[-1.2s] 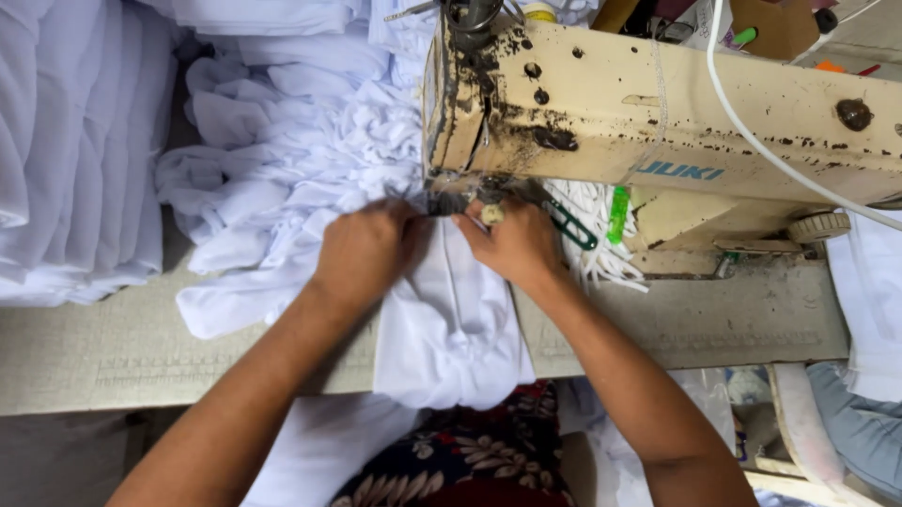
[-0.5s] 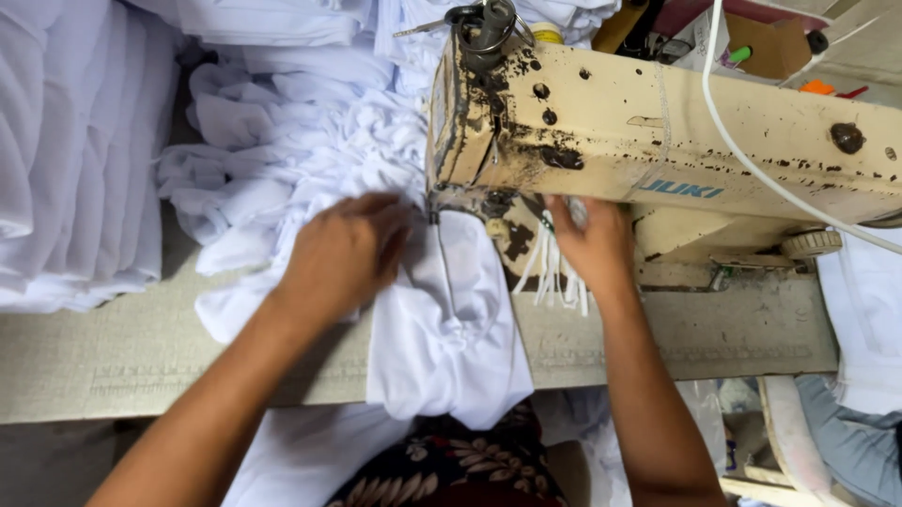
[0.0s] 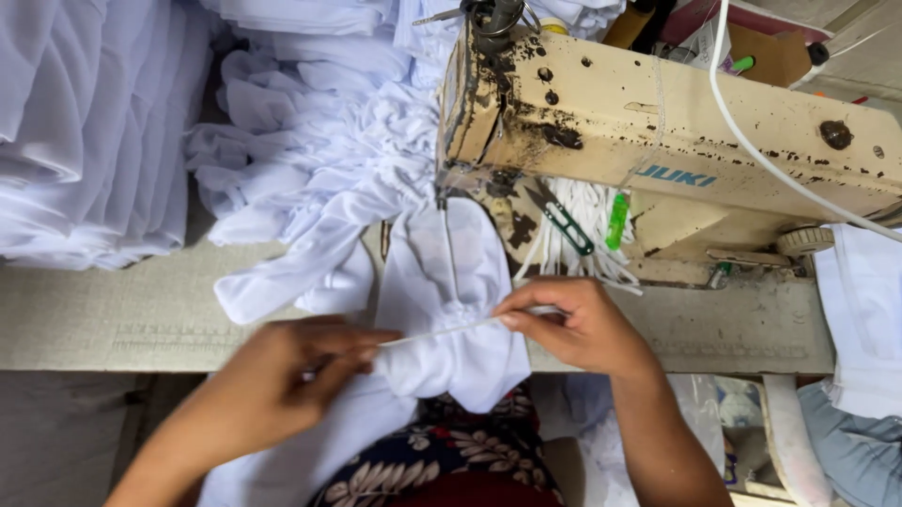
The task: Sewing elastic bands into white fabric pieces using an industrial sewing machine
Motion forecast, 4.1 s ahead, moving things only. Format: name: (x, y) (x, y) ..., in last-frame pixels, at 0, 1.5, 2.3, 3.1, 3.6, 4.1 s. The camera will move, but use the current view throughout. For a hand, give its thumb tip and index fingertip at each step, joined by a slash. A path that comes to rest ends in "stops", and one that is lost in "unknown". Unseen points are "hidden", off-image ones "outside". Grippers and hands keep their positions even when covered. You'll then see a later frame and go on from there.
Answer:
white elastic band: (444, 331) (429, 295) (445, 236) (441, 236) (445, 236) hidden
left hand: (365, 357)/(398, 344) (428, 290)/(437, 266) (438, 224)/(435, 219) (420, 220)/(430, 215) (431, 214)/(434, 213) (480, 249)/(456, 195)
right hand: (503, 322)/(496, 313) (438, 294)/(433, 287) (447, 241)/(449, 232) (471, 226)/(449, 222) (482, 227)/(470, 214) (720, 268)/(716, 256)

